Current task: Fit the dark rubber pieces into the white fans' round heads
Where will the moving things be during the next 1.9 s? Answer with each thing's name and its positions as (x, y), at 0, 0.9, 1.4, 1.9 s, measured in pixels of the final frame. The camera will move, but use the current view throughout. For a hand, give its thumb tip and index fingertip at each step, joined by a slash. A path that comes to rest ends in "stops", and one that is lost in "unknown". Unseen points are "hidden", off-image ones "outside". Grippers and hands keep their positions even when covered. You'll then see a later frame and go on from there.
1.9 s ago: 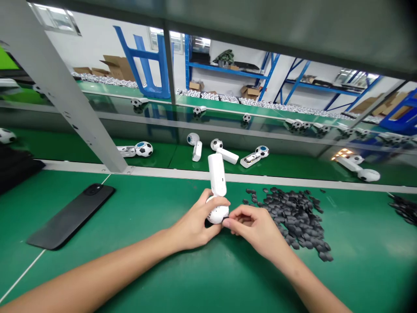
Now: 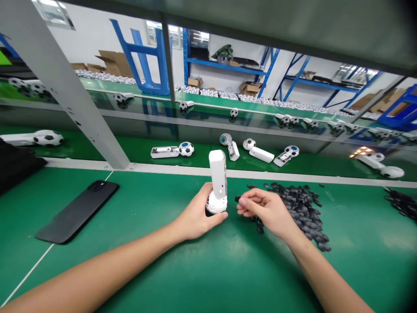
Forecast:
white handheld fan with soccer-ball head: (218, 183) (229, 198) (241, 217) (250, 189)
left hand: (226, 214)/(224, 188) (236, 221)/(230, 206) (232, 232)/(233, 220) (230, 216)/(226, 189)
right hand: (240, 200)/(240, 203) (225, 213)/(230, 224) (246, 226)/(246, 183) (256, 169)/(260, 171)

